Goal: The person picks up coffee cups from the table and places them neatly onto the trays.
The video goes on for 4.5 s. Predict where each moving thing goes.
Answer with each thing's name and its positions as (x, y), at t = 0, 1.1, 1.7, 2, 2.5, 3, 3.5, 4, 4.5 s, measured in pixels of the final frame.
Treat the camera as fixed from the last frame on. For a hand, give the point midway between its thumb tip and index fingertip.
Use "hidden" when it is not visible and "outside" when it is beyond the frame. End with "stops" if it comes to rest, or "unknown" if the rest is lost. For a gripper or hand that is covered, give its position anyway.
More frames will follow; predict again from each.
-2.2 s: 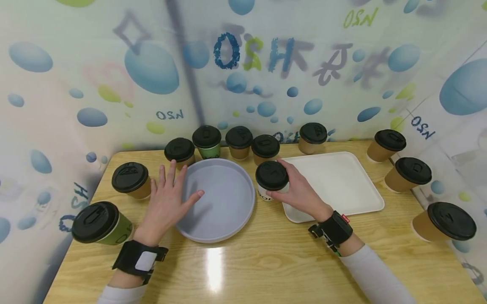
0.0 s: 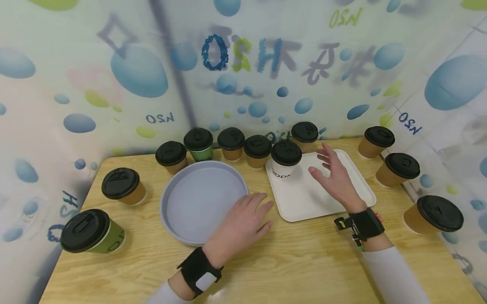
brown coffee cup with black lid: (304, 137) (304, 137) (302, 136) (304, 134) (318, 142) (315, 155) (311, 158) stops
left hand: (268, 213) (274, 229) unknown
right hand: (313, 156) (311, 133) (301, 130) (304, 128) (318, 136) (315, 151) (311, 155) unknown

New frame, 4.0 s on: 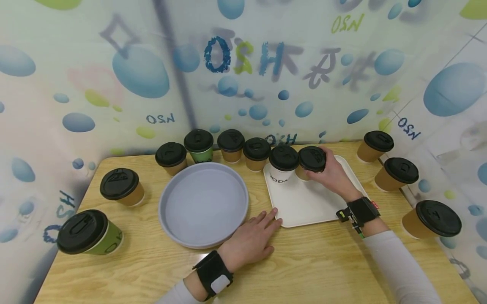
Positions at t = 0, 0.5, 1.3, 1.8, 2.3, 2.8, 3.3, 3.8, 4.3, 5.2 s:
brown coffee cup with black lid: (432, 220) (432, 220) (432, 220) (432, 220) (427, 219) (423, 216) (408, 200) (370, 175) (348, 162) (339, 161)

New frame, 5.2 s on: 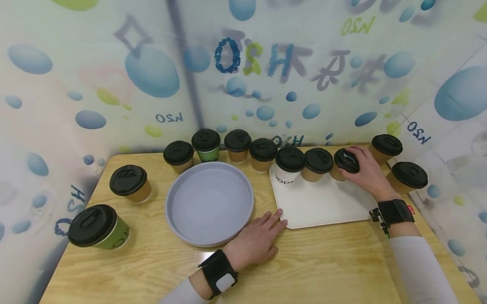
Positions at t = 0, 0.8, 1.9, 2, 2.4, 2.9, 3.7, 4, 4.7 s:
brown coffee cup with black lid: (406, 177) (406, 177) (406, 177) (406, 177) (402, 177) (404, 178) (395, 175) (386, 178) (359, 185)
right hand: (341, 160) (376, 163) (411, 169) (409, 169) (404, 171) (406, 172) (397, 168) (387, 171) (358, 180)

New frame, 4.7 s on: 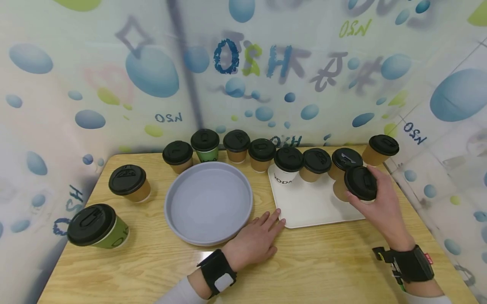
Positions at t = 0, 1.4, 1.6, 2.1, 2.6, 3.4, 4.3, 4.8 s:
brown coffee cup with black lid: (356, 185) (297, 195) stops
right hand: (355, 180) (294, 191) (293, 191) (294, 191) (350, 166) (386, 139) (383, 135) (380, 140)

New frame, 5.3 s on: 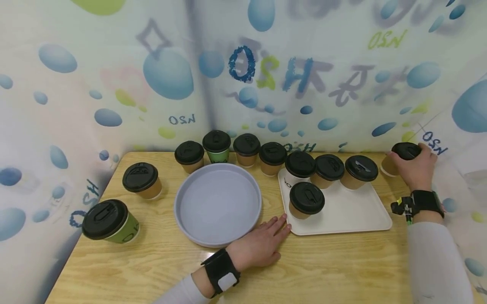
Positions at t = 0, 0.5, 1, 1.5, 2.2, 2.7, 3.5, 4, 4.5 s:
brown coffee cup with black lid: (400, 158) (413, 157) (413, 160) (395, 171) (372, 188) (357, 194) (345, 200) stops
right hand: (404, 148) (415, 147) (414, 150) (396, 162) (367, 181) (349, 189) (334, 195) stops

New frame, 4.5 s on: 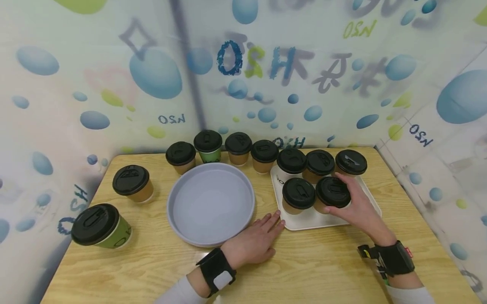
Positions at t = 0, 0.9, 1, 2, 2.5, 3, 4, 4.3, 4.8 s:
brown coffee cup with black lid: (331, 194) (351, 189) stops
white rectangular tray: (326, 193) (326, 193) (326, 193) (342, 189) stops
right hand: (326, 190) (367, 172) (375, 177) (389, 202) (393, 177) (320, 173) (265, 158) stops

